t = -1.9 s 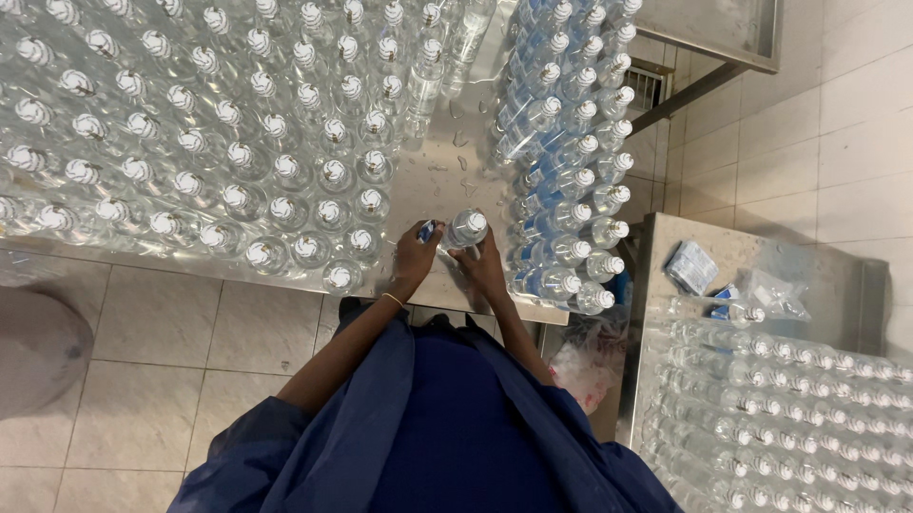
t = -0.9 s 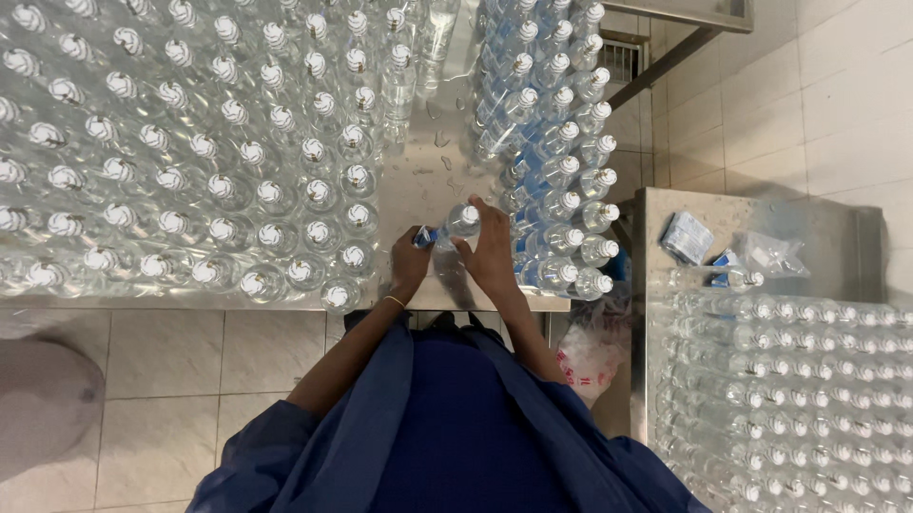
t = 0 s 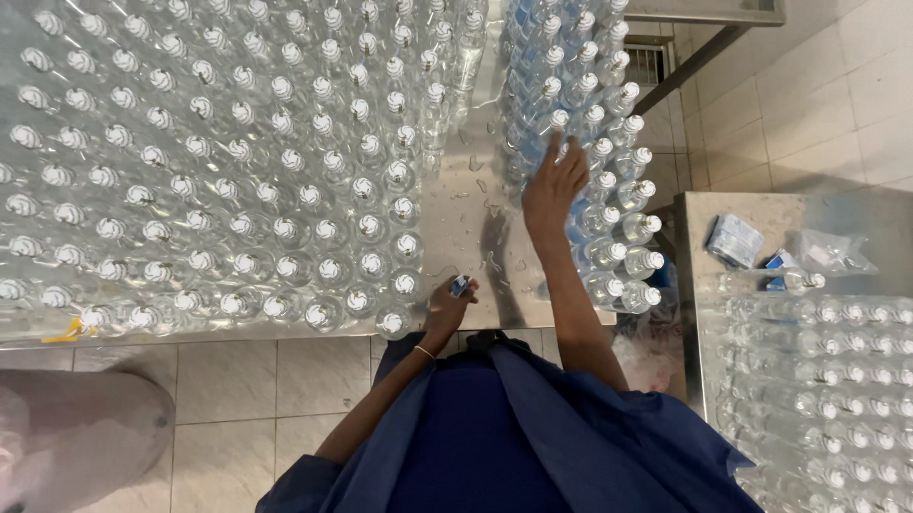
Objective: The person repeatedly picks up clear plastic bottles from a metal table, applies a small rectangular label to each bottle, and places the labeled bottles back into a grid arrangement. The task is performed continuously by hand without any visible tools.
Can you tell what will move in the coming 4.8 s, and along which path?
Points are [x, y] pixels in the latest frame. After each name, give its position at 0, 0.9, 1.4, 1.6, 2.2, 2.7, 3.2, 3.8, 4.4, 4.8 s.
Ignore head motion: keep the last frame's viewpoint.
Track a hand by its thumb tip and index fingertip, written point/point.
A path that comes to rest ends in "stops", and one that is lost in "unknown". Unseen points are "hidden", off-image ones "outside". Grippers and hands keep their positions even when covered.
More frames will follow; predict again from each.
clear bottle with white cap: hidden [501, 239] [513, 252] stops
stack of blue and white labels: [459, 286] [474, 324] [497, 333] [494, 329] [474, 271] [472, 271] [477, 265] [475, 246] [465, 248] [479, 261]
blue and white sleeve label: hidden hidden hidden [512, 311] [515, 251] [521, 244] [519, 242] [516, 247] stops
left hand: [474, 287]/[476, 282] [486, 304]/[504, 303] [504, 304]/[519, 323] [491, 286]/[523, 317] [495, 249]/[493, 242] [495, 252]/[488, 241] [496, 247]/[492, 236] [497, 238]/[492, 229] [483, 236]/[482, 230] [499, 256]/[496, 248]
right hand: [529, 176]/[553, 132] [482, 250]/[514, 221] [511, 317]/[513, 289] [519, 307]/[522, 284] [536, 249]/[540, 239] [545, 243]/[546, 232] [548, 246]/[545, 233] [543, 262]/[539, 253] [513, 256]/[533, 207] [510, 264]/[542, 205]

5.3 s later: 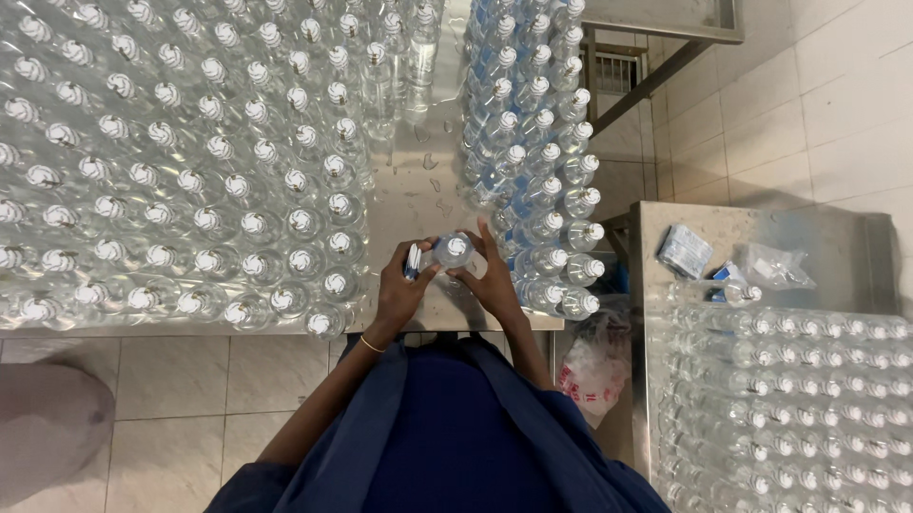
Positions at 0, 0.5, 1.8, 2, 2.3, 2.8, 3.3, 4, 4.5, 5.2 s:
clear bottle with white cap: [454, 252] [449, 254] [452, 254] [465, 243] [494, 209] [509, 198] stops
clear bottle with white cap: [322, 321] [322, 321] [322, 321] [322, 321] [322, 321] [322, 321] [339, 328] [439, 274] stops
stack of blue and white labels: [412, 261] [409, 262] [408, 277] [422, 269] [430, 266] [412, 298] [409, 318] [423, 333] [427, 338] [402, 308]
blue and white sleeve label: [456, 255] [446, 262] [447, 262] [460, 248] [487, 216] hidden hidden hidden hidden hidden
left hand: [439, 263]/[430, 246] [423, 267]/[424, 251] [424, 275]/[424, 263] [439, 267]/[439, 254] [447, 270]/[448, 256] [434, 295]/[422, 283] [343, 353]/[326, 332] [443, 317]/[461, 320] [437, 298]/[463, 318] [423, 290]/[432, 299]
right hand: [446, 271]/[487, 216] [437, 274]/[462, 227] [437, 272]/[461, 226] [460, 250]/[463, 216] [502, 211]/[505, 178] [388, 263]/[381, 224] [333, 342]/[337, 309] [435, 279]/[443, 252] [440, 321]/[443, 299] [454, 291]/[454, 279]

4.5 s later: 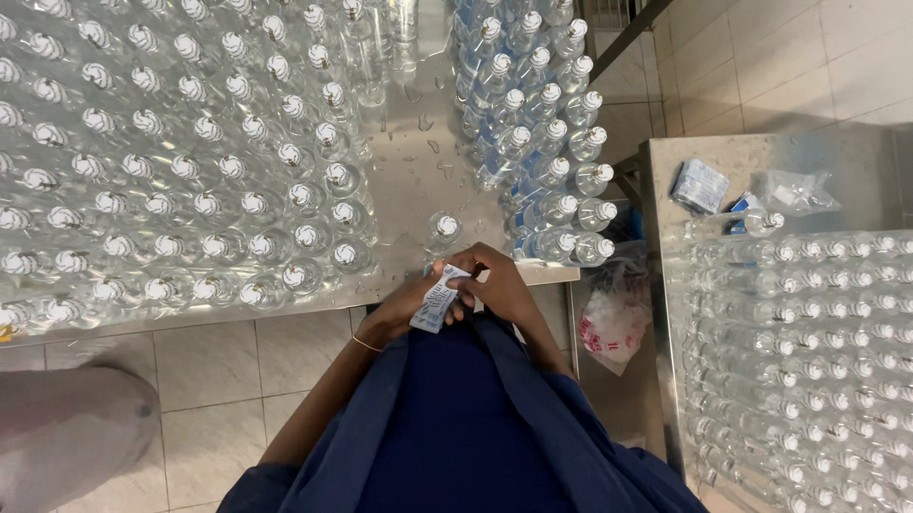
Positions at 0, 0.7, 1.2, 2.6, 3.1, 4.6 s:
clear bottle with white cap: [444, 232] [444, 232] [444, 232] [439, 231] [441, 231] [496, 190]
stack of blue and white labels: [438, 299] [409, 272] [407, 239] [404, 234] [404, 237] [419, 262]
blue and white sleeve label: hidden [442, 257] [445, 230] [437, 240] [439, 242] [489, 196]
left hand: [443, 257]/[472, 276] [428, 250]/[439, 259] [428, 218]/[428, 208] [417, 225]/[421, 217] [416, 229]/[420, 221] [433, 251]/[441, 247]
right hand: [449, 280]/[450, 258] [459, 248]/[458, 236] [464, 225]/[465, 215] [436, 253]/[453, 201] [436, 251]/[449, 205] [507, 199]/[501, 166]

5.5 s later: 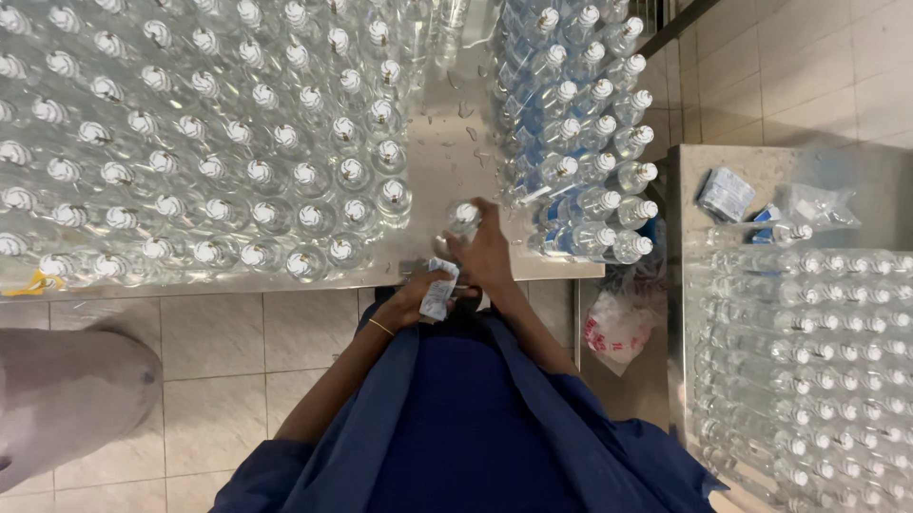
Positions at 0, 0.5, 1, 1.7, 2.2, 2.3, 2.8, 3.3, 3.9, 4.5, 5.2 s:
clear bottle with white cap: [461, 224] [492, 216] stops
stack of blue and white labels: [439, 289] [459, 289] [470, 285] [457, 252] [462, 213] [464, 213] [474, 200] [471, 206] [457, 216] [456, 210] [454, 221]
blue and white sleeve label: hidden hidden [484, 270] [491, 227] [499, 208] [500, 207] [508, 207] [500, 212] [501, 201] [501, 204] [492, 221]
left hand: [458, 272]/[464, 270] [468, 247]/[491, 278] [484, 241]/[505, 275] [478, 218]/[482, 234] [482, 186]/[486, 199] [485, 189]/[487, 200] [493, 186]/[497, 199] [495, 183]/[495, 192] [472, 192]/[479, 192] [476, 191]/[483, 190] [467, 213]/[476, 203]
right hand: [445, 235]/[474, 200] [472, 269]/[487, 249] [490, 262]/[499, 244] [507, 231]/[509, 223] [518, 217]/[520, 209] [520, 217]/[522, 208] [528, 219]/[536, 194] [519, 214]/[528, 190] [518, 216]/[527, 197] [509, 214]/[515, 196] [484, 233]/[513, 187]

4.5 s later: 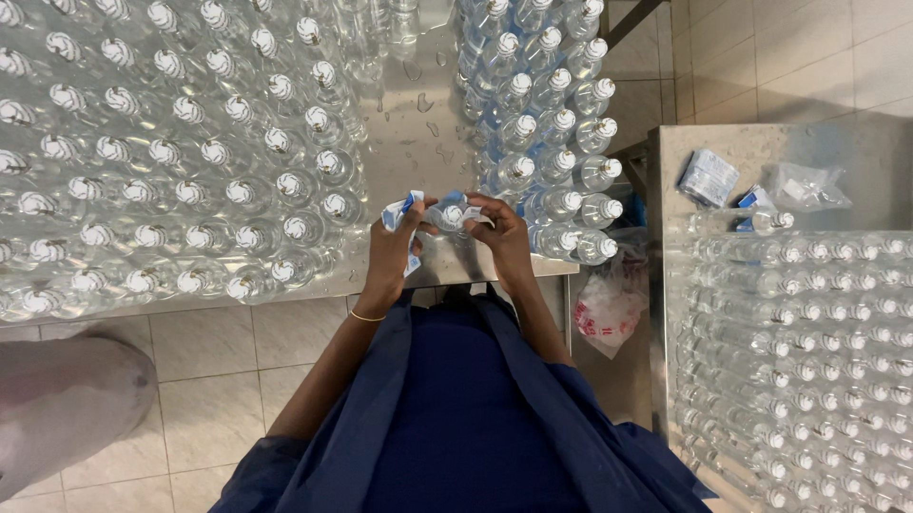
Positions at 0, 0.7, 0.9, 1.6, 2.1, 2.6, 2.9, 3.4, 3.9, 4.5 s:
clear bottle with white cap: [451, 219] [449, 221] [448, 220] [449, 220] [448, 220] [448, 220] [449, 220] [447, 226] [501, 218] [519, 214]
stack of blue and white labels: [402, 222] [404, 231] [403, 229] [401, 230] [410, 238] [411, 232] [412, 233] [397, 237] [414, 252] [396, 265]
blue and white sleeve label: [452, 212] [447, 228] [446, 229] [440, 229] [440, 229] [440, 229] [441, 229] [441, 231] [492, 225] hidden
left hand: [420, 202]/[432, 198] [417, 223]/[427, 211] [415, 219]/[424, 213] [414, 226]/[422, 218] [423, 231]/[419, 224] [421, 234]/[422, 217] [423, 232]/[423, 220] [413, 228]/[414, 223] [428, 242]/[434, 238] [407, 249]/[414, 246]
right hand: [462, 222]/[469, 202] [441, 240]/[470, 189] [440, 239]/[463, 192] [440, 239]/[457, 209] [436, 242]/[456, 209] [439, 242]/[458, 210] [439, 243]/[457, 216] [427, 242]/[450, 195] [500, 235]/[510, 190] [408, 239]/[416, 199]

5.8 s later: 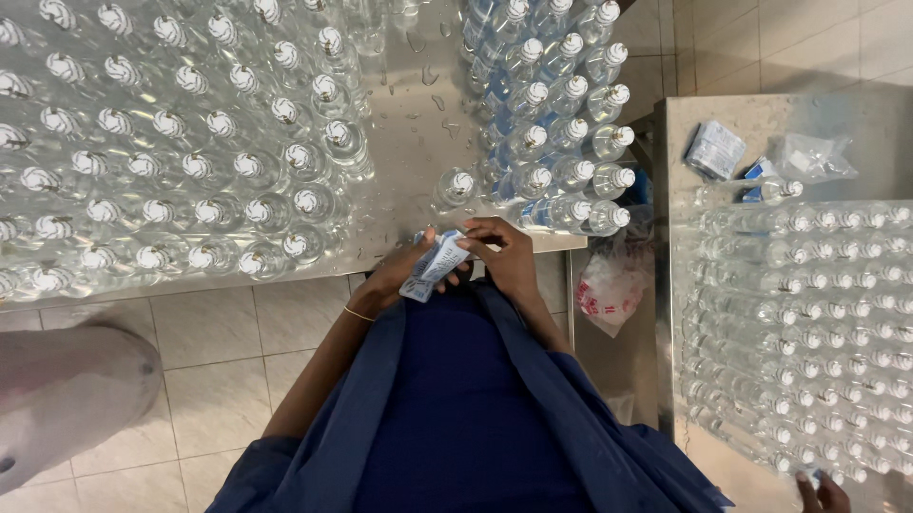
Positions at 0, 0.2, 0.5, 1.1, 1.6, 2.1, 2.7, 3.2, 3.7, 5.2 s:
clear bottle with white cap: [456, 190] [456, 190] [456, 190] [456, 190] [461, 187] [457, 187] [456, 187] [456, 187] [467, 195] [526, 220]
clear bottle with white cap: [342, 141] [342, 141] [342, 141] [342, 141] [342, 141] [342, 141] [342, 141] [342, 141] [342, 141] [395, 172]
stack of blue and white labels: [432, 268] [414, 258] [413, 216] [402, 202] [415, 196] [413, 198] [412, 197] [412, 198] [418, 200] [387, 264]
blue and white sleeve label: [448, 251] [451, 240] [459, 197] [456, 188] [461, 185] [454, 198] [452, 199] [452, 198] [463, 204] [503, 221]
left hand: [435, 222]/[463, 253] [431, 222]/[448, 236] [431, 194]/[441, 175] [433, 190]/[427, 172] [448, 195]/[437, 177] [428, 208]/[430, 182] [424, 204]/[427, 184] [423, 205]/[428, 185] [430, 209]/[435, 192] [398, 242]/[421, 234]
right hand: [457, 241]/[466, 220] [468, 224]/[473, 211] [485, 185]/[490, 174] [481, 192]/[487, 173] [451, 203]/[490, 149] [444, 210]/[482, 154] [442, 211]/[471, 160] [439, 210]/[469, 163] [453, 213]/[494, 168] [382, 195]/[406, 150]

